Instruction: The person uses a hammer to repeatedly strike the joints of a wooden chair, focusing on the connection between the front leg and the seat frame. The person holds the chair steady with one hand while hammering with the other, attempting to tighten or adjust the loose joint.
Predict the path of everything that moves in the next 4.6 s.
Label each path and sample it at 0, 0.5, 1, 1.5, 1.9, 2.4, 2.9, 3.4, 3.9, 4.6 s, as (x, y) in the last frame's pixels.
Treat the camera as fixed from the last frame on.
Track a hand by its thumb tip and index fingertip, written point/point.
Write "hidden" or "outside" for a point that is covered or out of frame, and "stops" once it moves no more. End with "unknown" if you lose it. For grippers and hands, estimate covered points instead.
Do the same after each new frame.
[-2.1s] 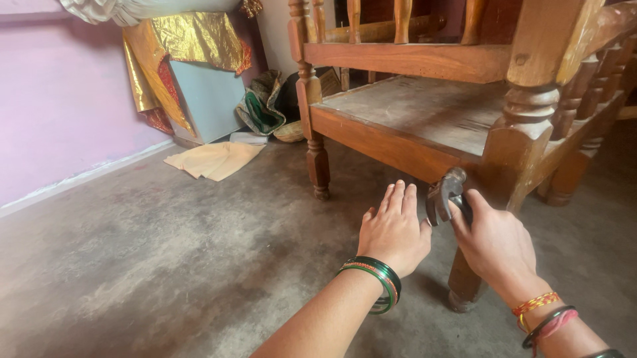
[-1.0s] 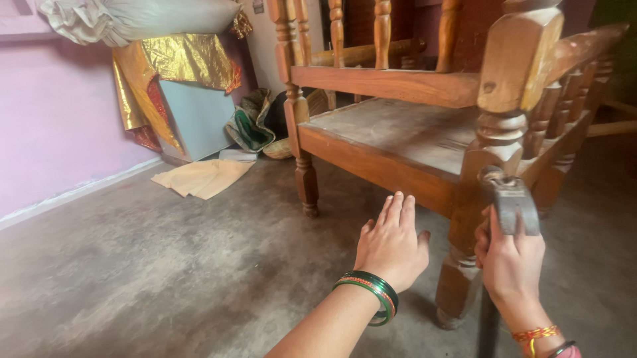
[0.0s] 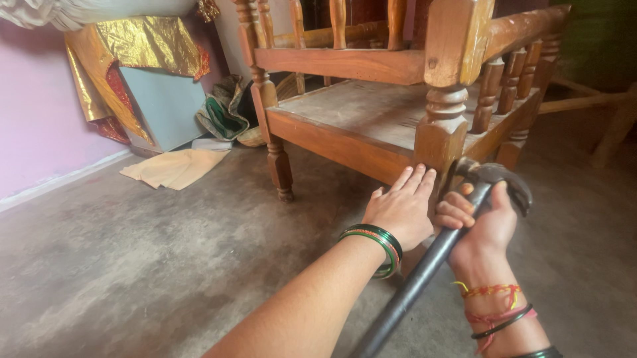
claw hammer with dark handle: (479, 195) (497, 203) (477, 202) (491, 203) (475, 201) (493, 205) (476, 201) (485, 205) (471, 205) (481, 197)
left hand: (420, 222)/(431, 169) (423, 220)/(431, 168) (416, 216)/(424, 171) (419, 220)/(422, 175) (437, 208)/(422, 174) (434, 207)/(420, 174) (437, 208)/(422, 175) (438, 208)/(423, 174) stops
right hand: (507, 179)/(473, 190) (524, 192)/(488, 199) (499, 186)/(469, 201) (519, 188)/(483, 197) (499, 187)/(468, 201) (520, 192)/(483, 199) (498, 182)/(469, 199) (508, 190)/(475, 201) (493, 188)/(464, 204) (502, 176)/(471, 194)

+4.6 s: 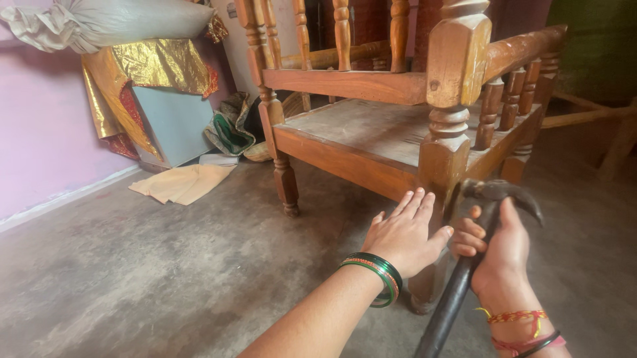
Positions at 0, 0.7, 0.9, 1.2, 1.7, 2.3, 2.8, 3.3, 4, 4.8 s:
claw hammer with dark handle: (488, 215) (495, 212) (489, 210) (490, 214) (484, 219) (489, 215) (495, 216) (483, 213) (439, 113) (446, 125)
left hand: (448, 230)/(426, 193) (446, 231)/(425, 193) (445, 232)/(423, 194) (445, 231)/(423, 195) (443, 232)/(421, 196) (449, 230)/(425, 192) (449, 231)/(425, 192) (445, 221)/(420, 183) (396, 105)/(396, 56) (391, 129)/(402, 80)
right hand: (509, 193)/(478, 211) (522, 197)/(486, 210) (510, 195)/(480, 210) (508, 196)/(479, 212) (510, 200)/(478, 216) (513, 198)/(480, 212) (520, 203)/(485, 214) (507, 196)/(474, 214) (442, 124)/(463, 122) (455, 134)/(471, 121)

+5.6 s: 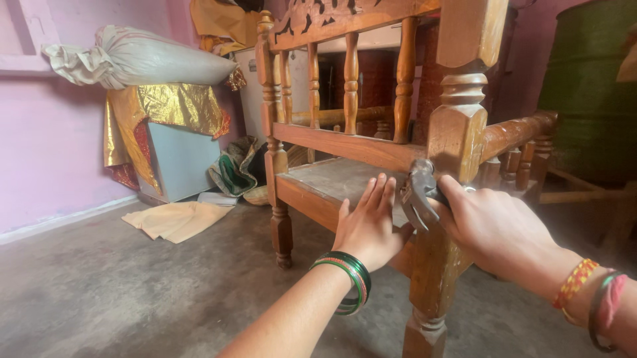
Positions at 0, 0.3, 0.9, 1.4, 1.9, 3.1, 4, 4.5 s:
claw hammer with dark handle: (422, 192) (421, 199) (426, 191) (427, 192) (424, 188) (427, 180) (424, 180) (492, 158)
left hand: (413, 227)/(386, 177) (412, 234)/(391, 178) (426, 236)/(396, 183) (427, 241)/(396, 187) (423, 243)/(394, 189) (428, 238)/(396, 183) (429, 238)/(397, 187) (440, 217)/(406, 163)
right hand: (439, 209)/(449, 195) (433, 211)/(448, 198) (435, 208)/(450, 190) (438, 210)/(446, 189) (436, 207)/(446, 187) (440, 196)/(451, 187) (437, 198)/(450, 188) (482, 168)/(476, 185)

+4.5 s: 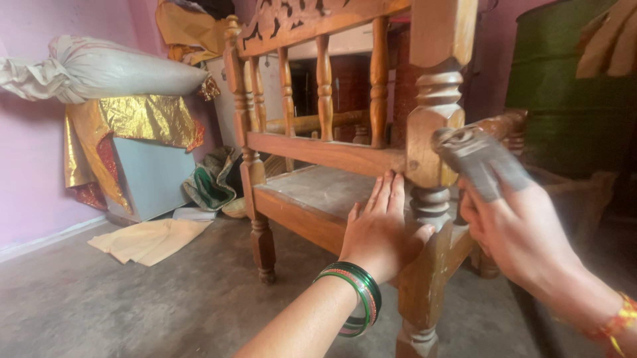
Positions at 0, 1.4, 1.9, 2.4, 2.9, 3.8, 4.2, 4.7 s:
claw hammer with dark handle: (480, 164) (507, 196) (494, 195) (493, 196) (506, 193) (505, 197) (511, 193) (493, 199)
left hand: (431, 227)/(392, 172) (451, 216)/(398, 145) stops
right hand: (470, 174)/(465, 192) (545, 170)/(500, 189) (515, 161)/(477, 188) (521, 164)/(480, 189) (541, 165)/(496, 187) (535, 164)/(496, 190) (547, 167)/(501, 190) (515, 169)/(481, 199)

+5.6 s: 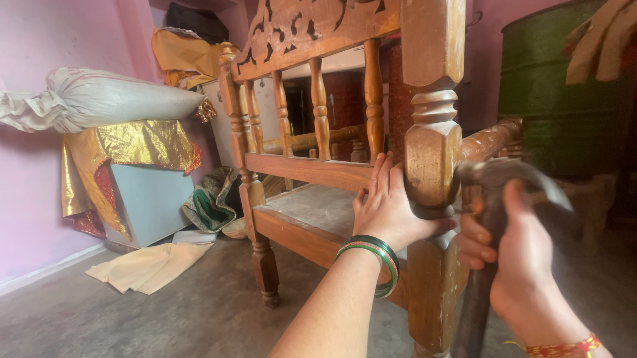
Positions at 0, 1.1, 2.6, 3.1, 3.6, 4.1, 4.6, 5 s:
claw hammer with dark handle: (494, 213) (493, 222) (492, 217) (505, 218) (492, 222) (509, 220) (494, 228) (497, 227)
right hand: (520, 189)/(486, 216) (517, 195)/(484, 222) (513, 185)/(480, 215) (538, 192)/(497, 215) (518, 191)/(483, 220) (543, 189)/(500, 211) (513, 198)/(482, 229) (515, 195)/(483, 224)

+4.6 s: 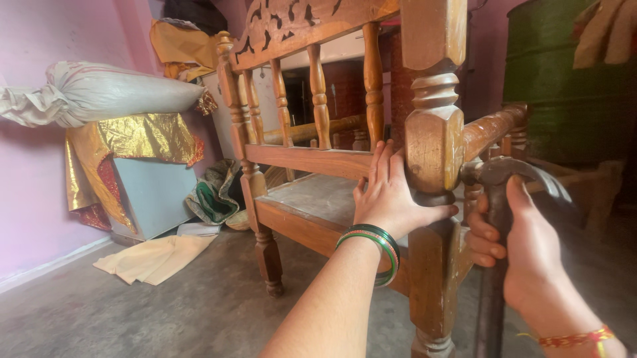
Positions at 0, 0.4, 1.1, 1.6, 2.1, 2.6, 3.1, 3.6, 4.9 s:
claw hammer with dark handle: (499, 212) (501, 211) (522, 277) (489, 283) (485, 277) (492, 281) (490, 288) (490, 285) (527, 238)
left hand: (454, 213)/(394, 148) (452, 213)/(393, 146) (446, 296)/(399, 238) (448, 302)/(397, 246) (445, 298)/(398, 244) (446, 300)/(398, 245) (446, 300)/(398, 245) (445, 299)/(398, 244) (486, 262)/(461, 187)
right hand: (518, 181)/(485, 213) (520, 178)/(487, 209) (538, 236)/(506, 269) (494, 254)/(479, 285) (498, 249)/(481, 279) (500, 251)/(483, 280) (490, 259)/(479, 289) (500, 254)/(484, 288) (546, 209)/(514, 230)

